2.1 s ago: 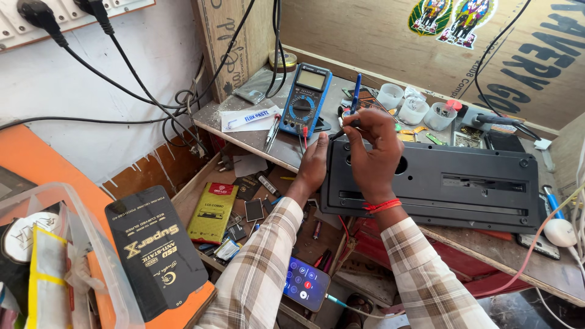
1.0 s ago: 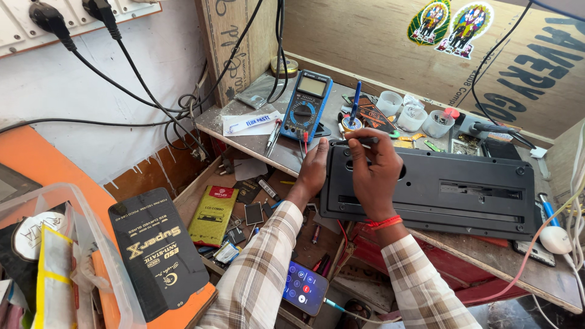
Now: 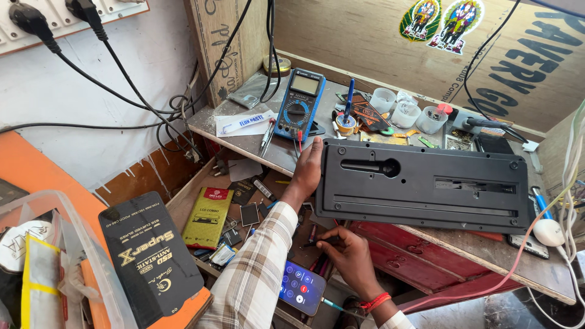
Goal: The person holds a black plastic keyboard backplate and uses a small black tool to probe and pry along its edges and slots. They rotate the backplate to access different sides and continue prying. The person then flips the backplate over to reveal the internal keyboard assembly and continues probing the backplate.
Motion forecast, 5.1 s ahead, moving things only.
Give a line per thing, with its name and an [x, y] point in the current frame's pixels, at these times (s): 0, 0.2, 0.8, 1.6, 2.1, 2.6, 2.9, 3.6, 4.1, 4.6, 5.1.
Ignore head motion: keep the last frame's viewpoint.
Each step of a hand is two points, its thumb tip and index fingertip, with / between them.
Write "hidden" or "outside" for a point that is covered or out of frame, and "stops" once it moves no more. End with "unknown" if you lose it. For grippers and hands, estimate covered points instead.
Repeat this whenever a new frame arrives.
black plastic keyboard: [423, 186] [426, 185] [423, 180] [419, 178] [417, 174] [416, 170] [409, 168] [407, 167] [399, 164] [389, 163] [387, 161]
small black screwdriver: [324, 240] [332, 239] [329, 236] [331, 233] [327, 228] hidden hidden hidden hidden hidden hidden
left hand: [317, 133]/[335, 150] [319, 134]/[335, 151] [316, 130]/[334, 146] [313, 128]/[331, 144] [312, 124]/[329, 141] [312, 120]/[330, 137] [305, 119]/[322, 137] [301, 117]/[317, 137] [294, 115]/[313, 132] [285, 112]/[304, 129] [282, 110]/[302, 127]
right hand: [319, 243]/[324, 239] [327, 241]/[331, 239] [325, 236]/[331, 233] [327, 231]/[332, 227] [326, 230]/[320, 219] [319, 265]/[305, 258] [286, 269]/[289, 236] [262, 282]/[279, 244] [256, 273]/[274, 245] [255, 274]/[274, 231] [244, 280]/[261, 238]

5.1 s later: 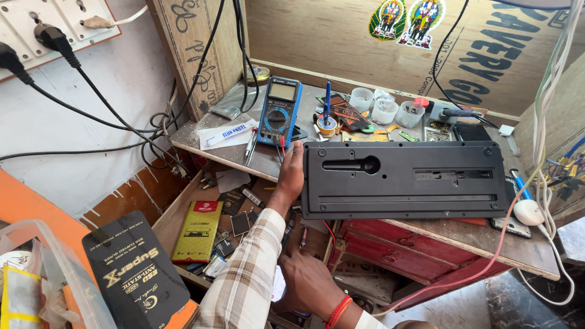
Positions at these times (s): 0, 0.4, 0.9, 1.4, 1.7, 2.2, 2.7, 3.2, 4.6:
black plastic keyboard: [404, 180] [403, 177] [403, 177] [397, 177] [393, 176] [387, 174] [381, 171] [379, 171] [366, 173]
small black screwdriver: hidden hidden hidden hidden [407, 149] [352, 132] [338, 131] [332, 132] [317, 132]
left hand: [297, 137]/[316, 151] [296, 134]/[314, 149] [295, 135]/[315, 148] [290, 134]/[310, 148] [288, 137]/[306, 151] [284, 138]/[300, 153] [280, 136]/[295, 151] [277, 135]/[292, 151] [268, 136]/[277, 155]
right hand: [273, 309]/[285, 263] [273, 305]/[285, 261] [272, 304]/[288, 259] [337, 216]/[317, 195] [411, 144]/[426, 138] [359, 132]/[375, 128] [341, 131]/[352, 127] [322, 129]/[337, 126] [310, 129]/[314, 123]

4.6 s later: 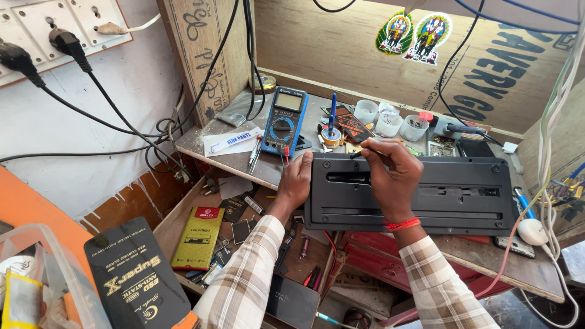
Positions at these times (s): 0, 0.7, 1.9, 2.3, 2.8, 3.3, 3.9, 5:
black plastic keyboard: [409, 194] [398, 192] [394, 194] [395, 193] [399, 190] stops
small black screwdriver: [370, 151] [355, 153] [355, 153] [358, 152] [363, 150] stops
left hand: [308, 150]/[313, 169] [299, 152]/[305, 167] [295, 152]/[301, 169] [296, 151]/[304, 166] [300, 149]/[305, 167] stops
right hand: [363, 147]/[368, 141] [344, 152]/[357, 149] [345, 150]/[358, 152] [349, 149]/[361, 151] [353, 148]/[357, 143] [349, 148]/[364, 153] [354, 145]/[361, 148] [354, 144]/[361, 139]

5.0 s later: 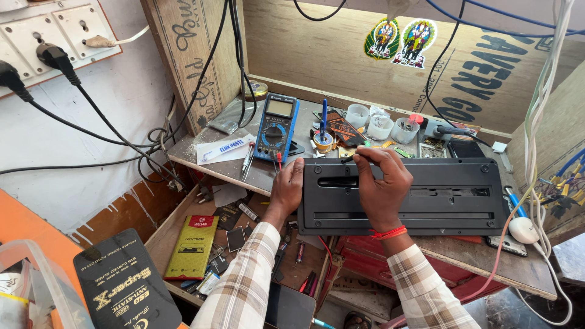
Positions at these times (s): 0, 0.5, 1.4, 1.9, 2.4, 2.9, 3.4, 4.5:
small black screwdriver: [363, 156] [360, 156] [353, 157] stops
right hand: [354, 154]/[360, 150] [346, 156]/[353, 152] [340, 156]/[351, 152] [340, 156]/[351, 156] [346, 155]/[351, 154] [346, 156]/[356, 152] [340, 158]/[350, 154] [338, 160]/[346, 150]

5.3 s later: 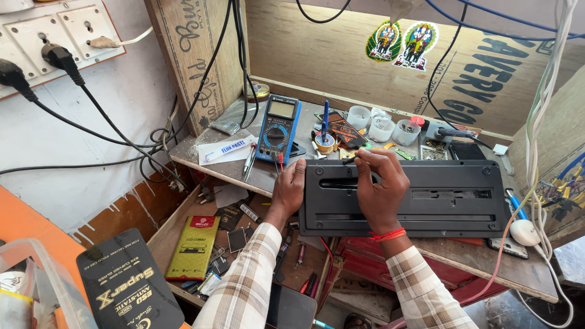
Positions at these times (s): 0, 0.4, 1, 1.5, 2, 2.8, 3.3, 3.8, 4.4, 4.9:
black plastic keyboard: [402, 198] [405, 198] [401, 198] [393, 199] [395, 199] [401, 195] [404, 192] [409, 190] stops
small black screwdriver: [363, 158] [366, 158] [362, 159] [354, 157] [355, 157] [361, 151] [363, 147] [370, 147] stops
left hand: [301, 158]/[307, 175] [302, 158]/[308, 176] [300, 158]/[305, 177] [295, 160]/[301, 178] [296, 159]/[301, 179] [300, 154]/[305, 174] [303, 153]/[307, 171] [310, 150]/[315, 167] stops
right hand: [355, 158]/[360, 153] [356, 157]/[360, 153] [356, 157]/[363, 153] [355, 156]/[364, 151] [357, 154]/[365, 151] [359, 151]/[372, 143] [356, 149]/[369, 139] [359, 150]/[367, 140] [364, 148]/[375, 140] [360, 150]/[372, 142]

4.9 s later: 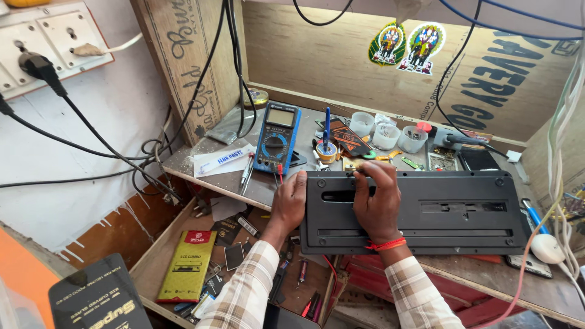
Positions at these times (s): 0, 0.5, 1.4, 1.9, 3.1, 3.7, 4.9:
right hand: [355, 172]/[369, 164] [355, 170]/[366, 160] [362, 166]/[379, 158] [369, 167]/[380, 163] [365, 168]/[376, 164] [360, 168]/[375, 161] [352, 170]/[362, 164]

